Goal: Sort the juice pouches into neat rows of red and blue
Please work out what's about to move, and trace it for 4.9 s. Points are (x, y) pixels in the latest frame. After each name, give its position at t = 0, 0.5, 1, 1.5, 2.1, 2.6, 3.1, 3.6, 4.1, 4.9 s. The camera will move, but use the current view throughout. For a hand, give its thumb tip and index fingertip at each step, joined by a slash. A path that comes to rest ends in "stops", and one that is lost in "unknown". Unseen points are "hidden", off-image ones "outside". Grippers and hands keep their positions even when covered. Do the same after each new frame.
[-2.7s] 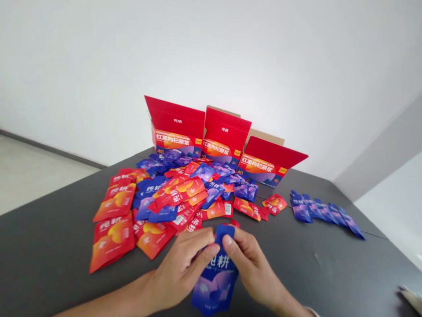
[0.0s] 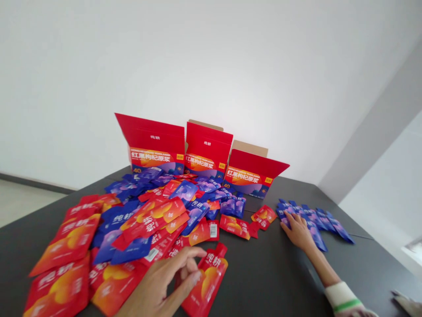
blue juice pouch: (196, 216) (196, 216) (196, 216) (196, 216) (198, 214) (203, 212) (179, 267) (175, 303) (184, 280) (185, 267)
blue juice pouch: (288, 219) (293, 215) (292, 211) (298, 222) stops
left hand: (194, 276)/(199, 265) (198, 274)/(203, 260) (196, 264)/(201, 255) (180, 242)/(186, 228) (180, 244)/(187, 230) (182, 244)/(188, 231) (189, 249)/(197, 244) (185, 258)/(191, 264) (191, 260)/(185, 274) (180, 252)/(163, 285)
right hand: (284, 223)/(286, 213) (292, 217)/(296, 210) (280, 210)/(278, 204) (211, 233)/(205, 212) (196, 210)/(205, 199) (211, 194)/(215, 195) (189, 243)/(195, 253) (188, 247)/(180, 272) (191, 242)/(195, 264) (195, 241)/(197, 260)

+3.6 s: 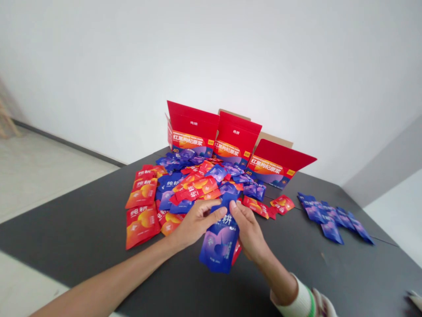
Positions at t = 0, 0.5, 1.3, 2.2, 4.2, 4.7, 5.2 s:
blue juice pouch: (221, 236) (226, 224) (224, 218) (222, 208) (359, 237) (350, 234) (349, 232)
left hand: (228, 210)/(229, 217) (231, 213)/(225, 222) (222, 208)/(210, 225) (216, 200)/(204, 218) unknown
right hand: (230, 203)/(223, 219) (233, 200)/(233, 217) (232, 202)/(231, 216) (212, 233)/(213, 239) (360, 233)/(359, 238) (352, 231)/(348, 232) (357, 228)/(355, 230)

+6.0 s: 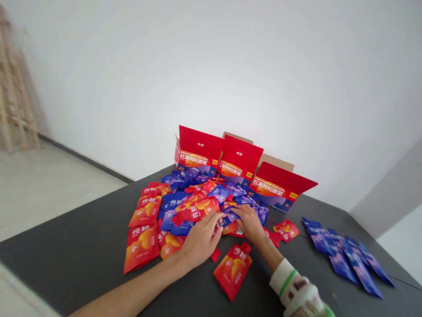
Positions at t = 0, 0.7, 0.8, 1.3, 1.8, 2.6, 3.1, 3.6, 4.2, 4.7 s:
blue juice pouch: (229, 215) (256, 230) (230, 235) (222, 243) (222, 259) (225, 264) (228, 254) (229, 243) (222, 249) (223, 248)
left hand: (221, 228)/(227, 220) (227, 223)/(234, 232) (229, 227)/(237, 240) (233, 232)/(235, 235) (235, 242)/(223, 255) (237, 247)/(228, 258) (236, 247)/(231, 259) (239, 255)/(236, 249) (229, 233)/(227, 238) (226, 229)/(213, 249)
right hand: (231, 218)/(231, 209) (254, 238)/(252, 235) (241, 251)/(237, 252) (234, 231)/(239, 226) (233, 233)/(233, 245) (236, 232)/(236, 248) (236, 232)/(237, 247) (232, 235)/(227, 245) (233, 238)/(225, 232) (235, 240)/(227, 237)

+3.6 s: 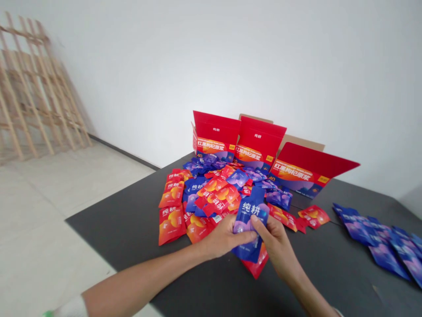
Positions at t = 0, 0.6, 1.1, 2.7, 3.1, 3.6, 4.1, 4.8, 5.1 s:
blue juice pouch: (250, 225) (244, 230) (244, 230) outside outside stops
blue juice pouch: hidden hidden hidden (274, 195) (274, 195) (274, 195) (272, 193) (257, 223) (270, 215)
left hand: (261, 237)/(258, 231) (249, 216)/(248, 221) (246, 211)/(234, 230) unknown
right hand: (253, 218)/(248, 226) (254, 221)/(245, 214) (257, 223)/(247, 219) outside outside (258, 203)/(258, 190) (269, 198)/(265, 197) (264, 224)/(270, 226) (281, 210)/(277, 213)

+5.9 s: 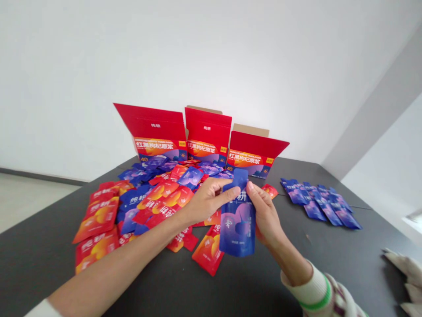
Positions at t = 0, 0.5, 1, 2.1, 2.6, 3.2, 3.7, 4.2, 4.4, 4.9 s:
blue juice pouch: (237, 217) (238, 216) (238, 213) (247, 195) (248, 189) (240, 184) (237, 183) (228, 177) (231, 176) (335, 186)
left hand: (243, 191)/(232, 204) (241, 190)/(233, 205) (245, 192)/(243, 199) (251, 197)/(252, 192) (238, 191)/(230, 212) (229, 187)/(223, 210) (228, 184)/(221, 208) (225, 178)/(214, 204) (226, 179)/(215, 205) (245, 197)/(238, 213)
right hand: (248, 184)/(235, 194) (247, 188)/(243, 205) (247, 190)/(243, 200) (256, 184)/(253, 195) (258, 185)/(253, 191) (245, 194)/(243, 212) (239, 199)/(236, 214) (228, 210)/(226, 220) (236, 202)/(226, 205) (342, 193)/(341, 201)

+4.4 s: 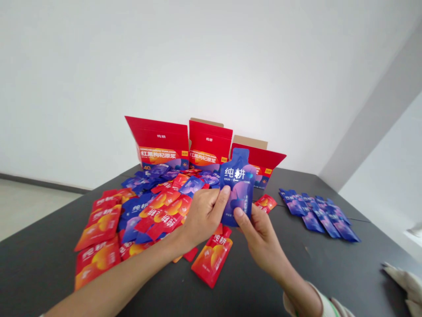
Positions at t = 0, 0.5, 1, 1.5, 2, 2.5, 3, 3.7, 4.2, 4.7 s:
blue juice pouch: (236, 188) (331, 198) (366, 233) (357, 234) (349, 224) (348, 220) (372, 253) stops
left hand: (228, 190)/(217, 214) (245, 207)/(238, 222) (251, 220)/(245, 227) (249, 222)/(244, 227) (249, 223)/(245, 226) (244, 209)/(242, 212) (186, 209)/(190, 204) (185, 209)/(188, 206) (187, 214)/(192, 210) (195, 216)/(201, 218)
right hand: (237, 211)/(228, 214) (335, 204)/(335, 212) (374, 231)/(378, 238) (366, 234)/(367, 238) (343, 223)/(345, 220) (338, 216)/(339, 210) (227, 208)/(223, 194) (216, 193)/(219, 186) (214, 200)/(218, 193) (227, 193)/(224, 193)

